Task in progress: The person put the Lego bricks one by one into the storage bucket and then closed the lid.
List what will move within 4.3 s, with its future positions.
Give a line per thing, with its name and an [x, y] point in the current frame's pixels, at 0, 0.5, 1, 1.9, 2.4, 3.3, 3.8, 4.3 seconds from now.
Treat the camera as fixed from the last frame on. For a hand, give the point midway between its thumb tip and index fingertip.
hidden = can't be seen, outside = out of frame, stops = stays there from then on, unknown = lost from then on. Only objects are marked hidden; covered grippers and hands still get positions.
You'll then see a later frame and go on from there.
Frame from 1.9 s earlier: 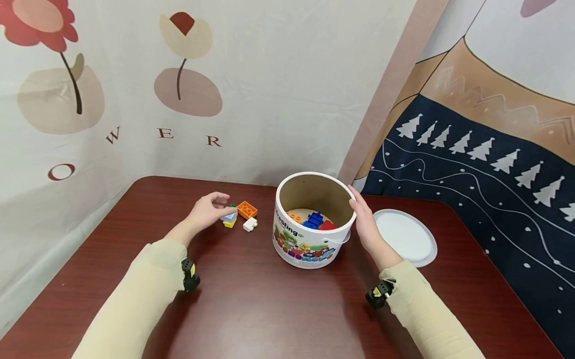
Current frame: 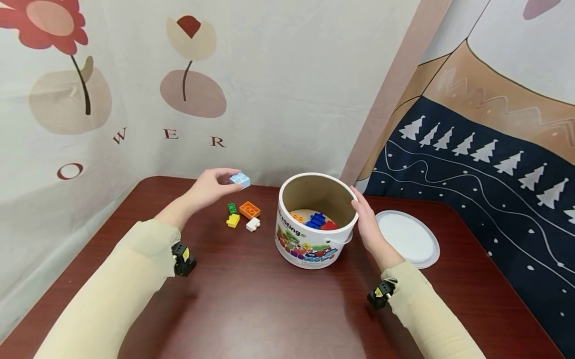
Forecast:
light blue Lego brick: [241, 181] [263, 175] [289, 177] [314, 191] hidden hidden hidden hidden
left hand: [233, 179] [255, 175] [282, 177] [307, 190] [295, 181] [227, 210] [227, 220] [225, 218]

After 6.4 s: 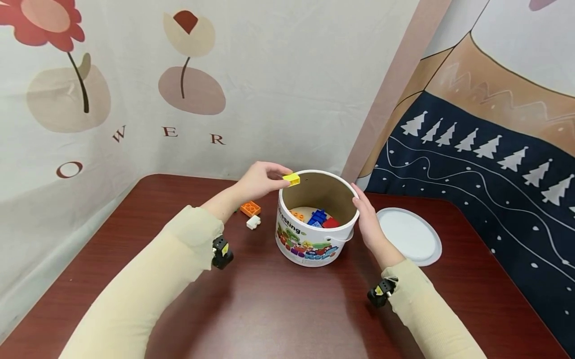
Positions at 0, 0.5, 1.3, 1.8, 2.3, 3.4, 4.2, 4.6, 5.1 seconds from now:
yellow Lego brick: [292, 179] [308, 185] hidden hidden hidden hidden hidden hidden hidden
white Lego brick: [253, 222] [253, 222] [253, 222] [253, 222] [254, 221] [254, 219] [251, 197] [256, 183] [263, 179]
left hand: [283, 179] [298, 185] [280, 182] [249, 207] [244, 224] [244, 222] [241, 199] [246, 187] [255, 182]

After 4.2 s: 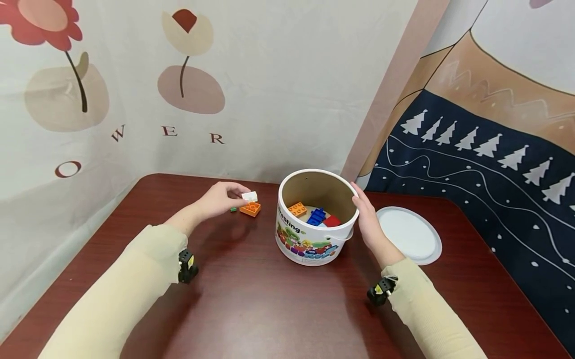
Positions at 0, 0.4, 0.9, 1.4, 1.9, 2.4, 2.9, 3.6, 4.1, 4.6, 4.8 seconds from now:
white Lego brick: [250, 196] [255, 183] [262, 178] [288, 178] [310, 185] hidden hidden hidden hidden hidden hidden
orange Lego brick: [251, 209] [251, 209] [251, 209] [251, 209] [251, 209] [251, 209] [251, 209] [254, 207] [258, 200] [253, 192] [252, 187]
left hand: [241, 199] [245, 186] [254, 181] [280, 181] [300, 187] [279, 177] [246, 188] [245, 206] [250, 203] [245, 193] [244, 189]

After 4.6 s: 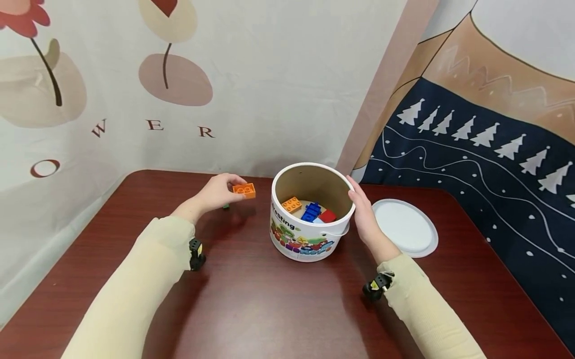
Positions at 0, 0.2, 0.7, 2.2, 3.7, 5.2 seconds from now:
orange Lego brick: [244, 190] [243, 185] [243, 173] [304, 187] [320, 221] [320, 221]
green Lego brick: [226, 206] [226, 206] [226, 206] hidden [223, 198] [232, 175]
left hand: [237, 191] [235, 186] [237, 174] [297, 178] [215, 196] [222, 174]

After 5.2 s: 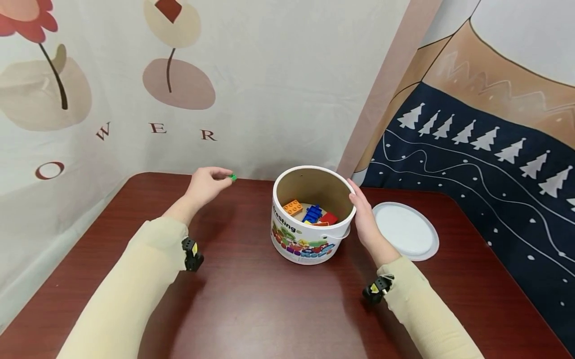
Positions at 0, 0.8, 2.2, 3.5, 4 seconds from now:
green Lego brick: [234, 177] [273, 164] [313, 209] stops
left hand: [224, 177] [265, 166] [288, 178] [297, 174] [375, 179]

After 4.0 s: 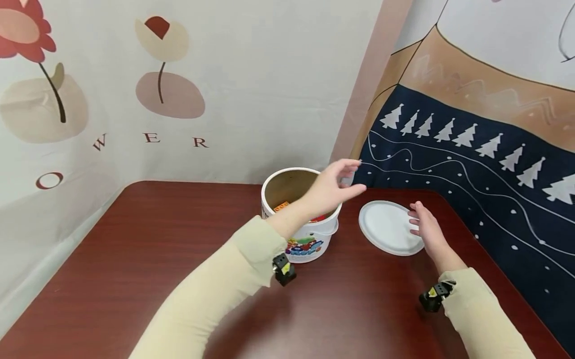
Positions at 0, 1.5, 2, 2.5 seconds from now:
white round bucket lid: [393, 228] [392, 236] [407, 221] [394, 201]
left hand: [354, 175] [358, 239] [371, 218] [354, 192]
right hand: [408, 203] [418, 232] unknown

